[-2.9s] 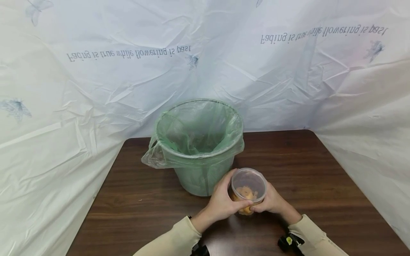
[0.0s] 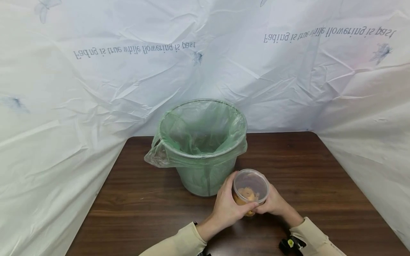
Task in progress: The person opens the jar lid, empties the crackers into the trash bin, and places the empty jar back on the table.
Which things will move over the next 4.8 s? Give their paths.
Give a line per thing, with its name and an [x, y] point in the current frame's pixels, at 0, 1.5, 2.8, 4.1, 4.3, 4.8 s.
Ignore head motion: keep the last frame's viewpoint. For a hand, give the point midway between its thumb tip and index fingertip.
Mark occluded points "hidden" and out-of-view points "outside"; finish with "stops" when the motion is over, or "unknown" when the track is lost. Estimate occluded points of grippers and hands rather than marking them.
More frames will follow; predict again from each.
clear round plastic lid: [250, 186] [251, 187] [259, 192] stops
clear jar of crackers: [249, 196] [249, 197] [256, 202] stops

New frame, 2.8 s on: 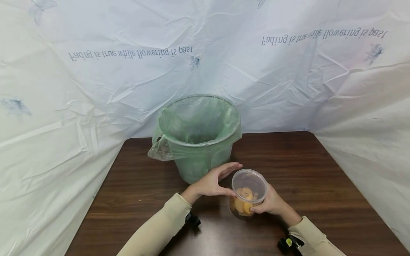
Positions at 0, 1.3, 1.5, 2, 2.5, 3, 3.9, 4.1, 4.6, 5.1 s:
left hand: [239, 181] [239, 181] [240, 182] [241, 183] [242, 185] [242, 186] stops

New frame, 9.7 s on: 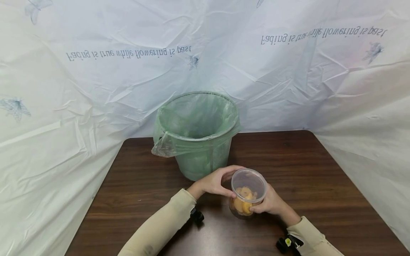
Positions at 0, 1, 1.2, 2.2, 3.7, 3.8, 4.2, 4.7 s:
clear round plastic lid: [249, 185] [249, 186] [248, 186] [248, 185] [249, 183] [249, 182] [248, 181] [240, 179]

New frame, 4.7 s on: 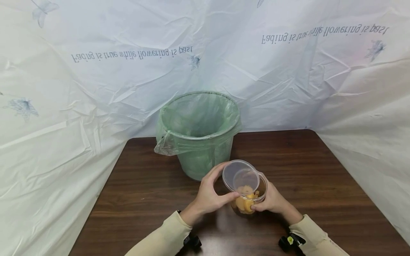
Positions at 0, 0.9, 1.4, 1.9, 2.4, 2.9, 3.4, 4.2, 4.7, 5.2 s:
clear round plastic lid: [241, 177] [222, 185] [214, 192] [214, 197] [214, 199] [213, 203] [213, 203] [211, 206] stops
left hand: [237, 180] [216, 188] [207, 194] [208, 198] [208, 200] [208, 203] [208, 204] [207, 206] [206, 209] [202, 207]

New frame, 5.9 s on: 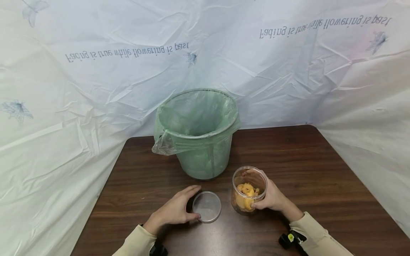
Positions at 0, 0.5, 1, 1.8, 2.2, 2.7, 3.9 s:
left hand: [201, 203] [202, 200] [200, 196] [198, 193] [195, 190] [188, 181] [166, 147]

